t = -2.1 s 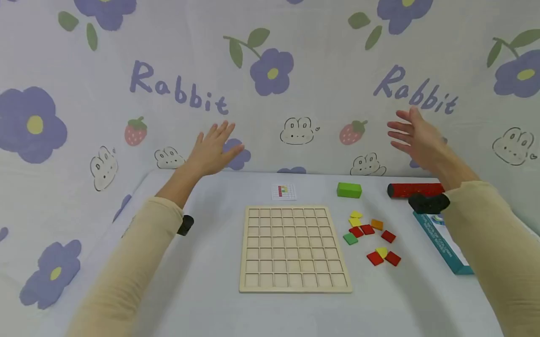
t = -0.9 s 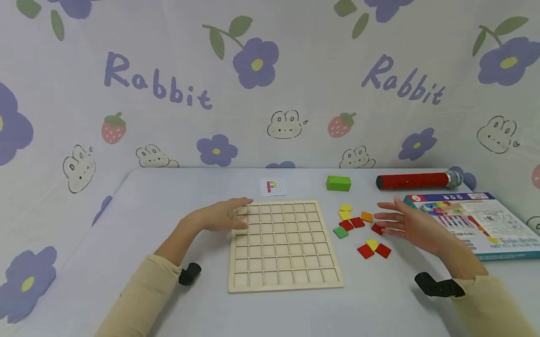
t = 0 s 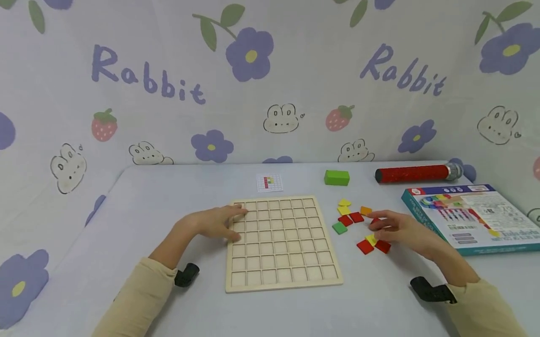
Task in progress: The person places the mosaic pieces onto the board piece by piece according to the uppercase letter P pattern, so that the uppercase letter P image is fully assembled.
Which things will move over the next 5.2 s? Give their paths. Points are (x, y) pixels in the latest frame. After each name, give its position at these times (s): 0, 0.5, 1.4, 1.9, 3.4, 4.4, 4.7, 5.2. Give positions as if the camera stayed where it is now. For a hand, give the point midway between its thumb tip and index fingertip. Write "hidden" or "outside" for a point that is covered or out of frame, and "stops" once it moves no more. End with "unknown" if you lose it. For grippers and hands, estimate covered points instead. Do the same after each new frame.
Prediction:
yellow quarter-circle mosaic tile: (371, 240) (371, 240) (372, 228) (356, 213) (299, 206) (289, 211) stops
right hand: (364, 220) (359, 226) (362, 221) (351, 209) (300, 202) (291, 205) (290, 207) (292, 200)

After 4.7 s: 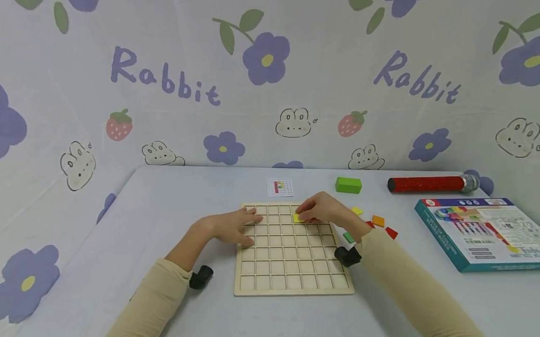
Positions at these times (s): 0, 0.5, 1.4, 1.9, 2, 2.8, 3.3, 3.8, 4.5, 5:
orange square mosaic tile: (378, 221) (378, 221) (378, 221) (378, 221) (378, 221) (379, 221) (381, 216) (367, 210) (341, 211) (325, 212)
right hand: (300, 211) (302, 205) (351, 183) (368, 189) (369, 192) (369, 212) (370, 212) (361, 205) (339, 204) (324, 205)

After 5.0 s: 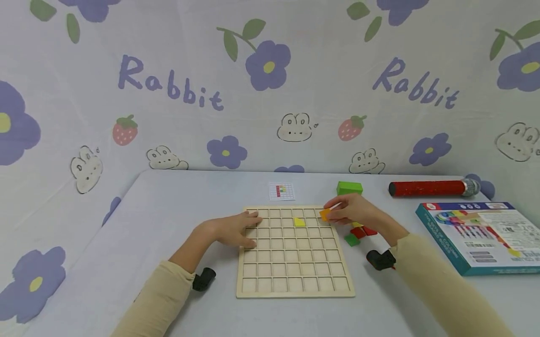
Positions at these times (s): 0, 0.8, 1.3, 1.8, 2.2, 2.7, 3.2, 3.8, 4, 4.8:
orange square mosaic tile: (326, 214) (301, 218) (292, 219) (289, 220) stops
right hand: (325, 208) (303, 211) (295, 211) (291, 212) (291, 211) (293, 205) (314, 196) (340, 191) (344, 191) (347, 200)

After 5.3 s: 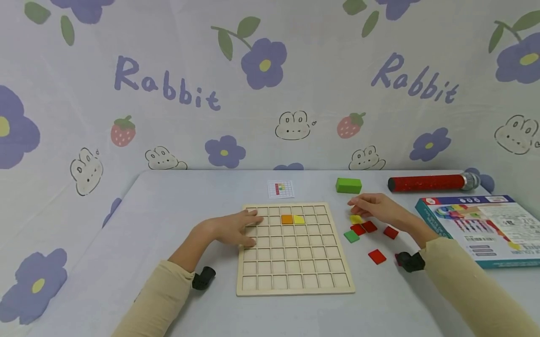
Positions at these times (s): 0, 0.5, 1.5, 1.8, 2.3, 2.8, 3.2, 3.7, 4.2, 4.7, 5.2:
yellow square mosaic tile: (356, 219) (356, 219) (354, 214) (346, 214) (328, 218) (309, 224) (302, 227) stops
right hand: (348, 200) (349, 211) (350, 207) (344, 207) (327, 212) (310, 217) (304, 219) (304, 217) (311, 209) (323, 195) (329, 194)

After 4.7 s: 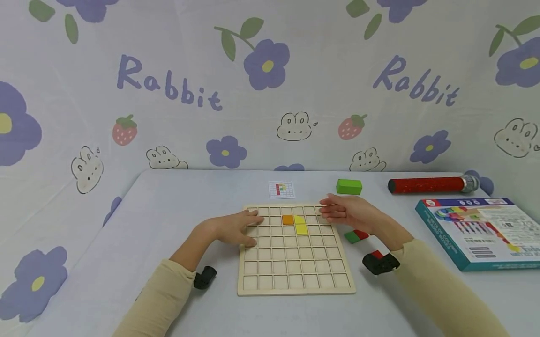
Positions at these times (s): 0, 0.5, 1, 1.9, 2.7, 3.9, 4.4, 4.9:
red square mosaic tile: (371, 228) (371, 228) (371, 228) (371, 228) (371, 228) (372, 229) (362, 214) (339, 213)
right hand: (324, 196) (330, 194) (337, 194) (353, 198) (358, 202) (362, 221) (356, 211) (336, 208)

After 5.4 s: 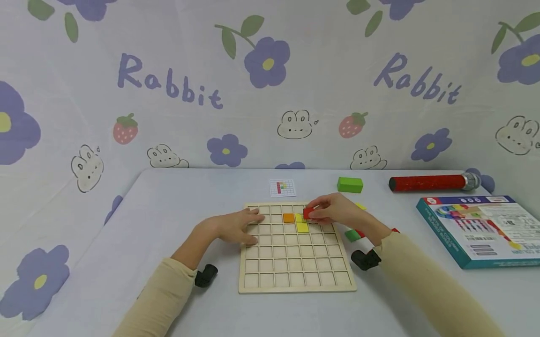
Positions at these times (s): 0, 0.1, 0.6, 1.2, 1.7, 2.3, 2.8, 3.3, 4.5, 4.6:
red square mosaic tile: (308, 213) (303, 214) (287, 216) (279, 218) stops
red square mosaic tile: (396, 231) (396, 231) (396, 231) (396, 231) (396, 231) (396, 231) (396, 231) (396, 231) (386, 223) (382, 221)
right hand: (309, 207) (305, 209) (290, 208) (282, 209) (282, 204) (326, 193) (372, 193) (381, 208) (379, 215) (374, 214)

